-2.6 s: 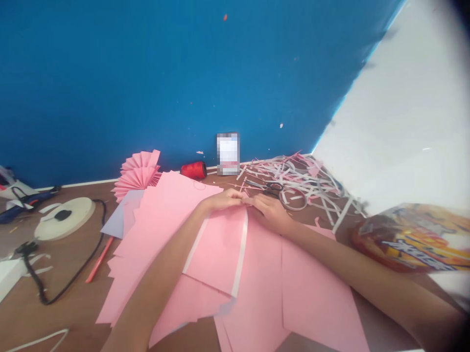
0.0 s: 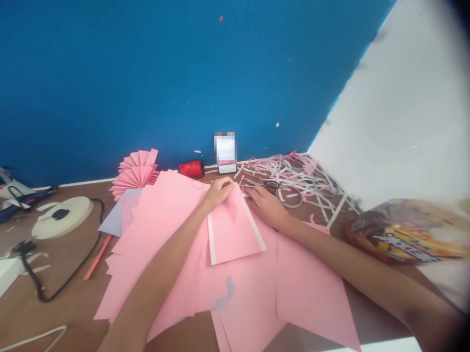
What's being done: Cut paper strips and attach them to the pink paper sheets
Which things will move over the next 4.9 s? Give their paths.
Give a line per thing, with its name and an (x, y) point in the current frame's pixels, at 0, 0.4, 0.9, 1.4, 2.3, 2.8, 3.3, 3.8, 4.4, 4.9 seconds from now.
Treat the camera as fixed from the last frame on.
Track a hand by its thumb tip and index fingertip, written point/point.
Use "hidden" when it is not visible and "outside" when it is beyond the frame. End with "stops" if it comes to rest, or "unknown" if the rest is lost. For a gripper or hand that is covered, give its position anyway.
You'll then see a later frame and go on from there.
pink paper square with taped edges: (234, 225) (236, 220) (236, 223) (230, 225) (233, 228) (250, 240) stops
white tape backing strip: (253, 223) (256, 216) (255, 219) (252, 232) (248, 185) hidden hidden hidden hidden hidden
lavender paper sheet: (117, 215) (117, 215) (117, 215) (117, 215) (117, 215) (114, 203) (111, 192) (228, 175) (233, 209) (241, 206)
left hand: (233, 186)/(233, 190) (227, 181)/(227, 185) (230, 182)/(231, 186) (232, 185)/(232, 191) (227, 178)/(231, 178) unknown
right hand: (254, 198)/(244, 189) (269, 192)/(264, 192) (267, 193)/(254, 180) (255, 218)/(264, 229) (265, 182)/(264, 185) (279, 175)/(281, 173) (267, 183)/(265, 179) (263, 180)/(264, 175) (251, 195)/(250, 179) (256, 188)/(253, 180)

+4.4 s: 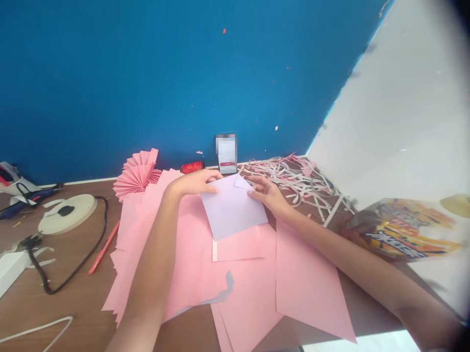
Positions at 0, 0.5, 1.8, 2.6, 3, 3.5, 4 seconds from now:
lavender paper sheet: (233, 207) (240, 205) (233, 219) (222, 211) (216, 213) (217, 209) (218, 209)
black-handled scissors: hidden hidden hidden (264, 186) (263, 183) (256, 185) (255, 190)
left hand: (222, 192)/(225, 185) (239, 188)/(247, 165) (239, 184)/(243, 173) (214, 188)/(217, 183) (208, 191)/(216, 184) (209, 187)/(216, 174) (214, 185)/(220, 179)
right hand: (250, 194)/(250, 180) (255, 187)/(253, 180) (247, 197)/(251, 209) (273, 189)/(265, 183) (269, 184)/(264, 180) (257, 190)/(251, 177) (251, 199)/(250, 186)

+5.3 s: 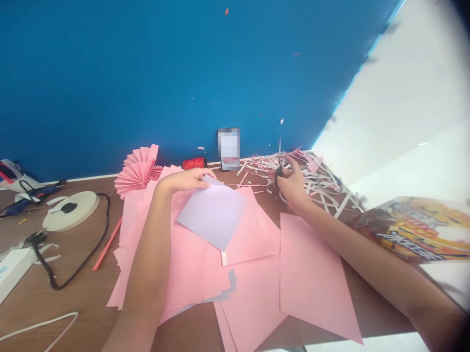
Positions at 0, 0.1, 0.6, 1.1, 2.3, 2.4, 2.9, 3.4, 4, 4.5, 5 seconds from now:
lavender paper sheet: (213, 214) (214, 214) (218, 214) (223, 205) (233, 220) (229, 212) (219, 206) (219, 210) (226, 226) (219, 214) (201, 193)
black-handled scissors: (280, 167) (280, 167) (271, 171) (256, 188) (261, 180) (257, 182) (258, 185) (258, 185) (262, 182) (260, 180) (252, 188)
left hand: (211, 187)/(216, 181) (212, 187)/(217, 181) (214, 188)/(215, 184) (221, 175)/(219, 174) (238, 197)/(241, 192) (234, 194)/(238, 190) (218, 185)/(224, 178) (217, 195)/(221, 192) (229, 206)/(230, 206) (219, 193)/(222, 194) (196, 176)/(200, 171)
right hand: (273, 174)/(285, 157) (272, 174)/(284, 157) (261, 180)/(264, 166) (249, 204)/(251, 192) (251, 194)/(254, 186) (251, 189)/(250, 187) (253, 190)/(251, 188) (253, 190)/(251, 186) (257, 184)/(255, 183) (256, 186)/(254, 186) (253, 197)/(250, 192)

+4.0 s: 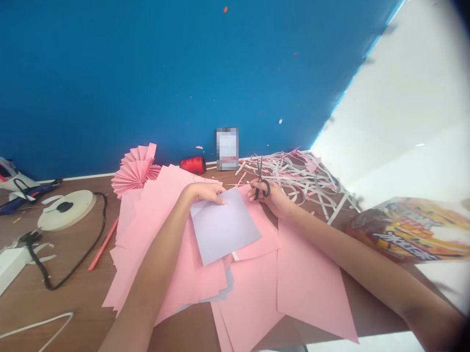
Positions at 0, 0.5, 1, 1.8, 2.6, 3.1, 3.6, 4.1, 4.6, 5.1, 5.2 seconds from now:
lavender paper sheet: (224, 226) (217, 214) (199, 192) (204, 193) (203, 193) (202, 194) (203, 194) (205, 193) (214, 198) (222, 198) (222, 199)
black-handled scissors: (260, 182) (258, 180) (250, 188) (249, 191) (249, 192) (250, 193) (250, 194) (250, 193) (251, 195) (254, 194) (255, 194)
left hand: (227, 206)/(228, 205) (217, 193)/(220, 193) (194, 175)/(198, 171) (200, 177)/(205, 171) (199, 177)/(204, 171) (200, 178)/(204, 172) (201, 179)/(204, 173) (205, 175)/(207, 171) (213, 181)/(215, 177) (221, 180)/(223, 178) (223, 180)/(223, 179)
right hand: (256, 184)/(253, 183) (255, 186)/(252, 186) (251, 197)/(248, 192) (248, 203)/(245, 198) (249, 203)/(244, 198) (250, 203)/(244, 197) (251, 203)/(246, 200) (254, 203)/(247, 201) (253, 206)/(248, 203) (256, 203)/(250, 202) (257, 204)/(250, 202)

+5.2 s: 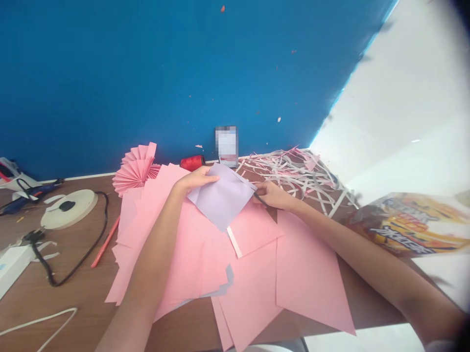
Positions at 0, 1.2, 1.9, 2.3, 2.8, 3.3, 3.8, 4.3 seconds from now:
lavender paper sheet: (222, 197) (224, 197) (226, 196) (228, 197) (231, 203) (235, 207) stops
left hand: (222, 178)/(223, 177) (224, 179)/(225, 176) (224, 175)/(226, 175) (225, 176)/(227, 174) (231, 181)/(231, 182) (236, 185)/(237, 185) (235, 184)/(237, 185) (233, 175)/(237, 177)
right hand: (256, 201)/(249, 200) (258, 198)/(248, 195) (261, 198)/(254, 200) (262, 198)/(262, 201) (256, 201)/(244, 197) (252, 200)/(242, 193) stops

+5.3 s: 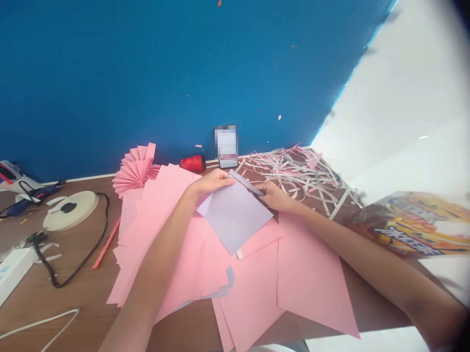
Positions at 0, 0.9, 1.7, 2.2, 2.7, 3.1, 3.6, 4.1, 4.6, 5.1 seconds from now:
lavender paper sheet: (234, 213) (195, 214) stops
black-handled scissors: (256, 192) (255, 195) (258, 197) (269, 188) (272, 175) (269, 180) (273, 176) stops
lavender paper strip: (245, 182) (244, 184) (238, 166) (240, 190) (241, 219) (241, 220) (244, 222) (246, 219) (242, 214) (241, 213)
left hand: (238, 182)/(240, 188) (200, 187)/(201, 181) (222, 151)/(222, 158) (235, 171)/(234, 178) (247, 200)/(240, 204) (248, 201)/(241, 205) (251, 204)/(245, 206) (250, 200)/(241, 202) (245, 197)/(242, 201) (244, 194)/(242, 198)
right hand: (250, 200)/(246, 200) (251, 202)/(246, 200) (254, 199)/(248, 199) (263, 189)/(261, 190) (266, 179)/(268, 169) (269, 179)/(273, 170) (281, 180)/(277, 179) (258, 191)/(252, 190) (264, 186)/(263, 184) (261, 189)/(250, 182)

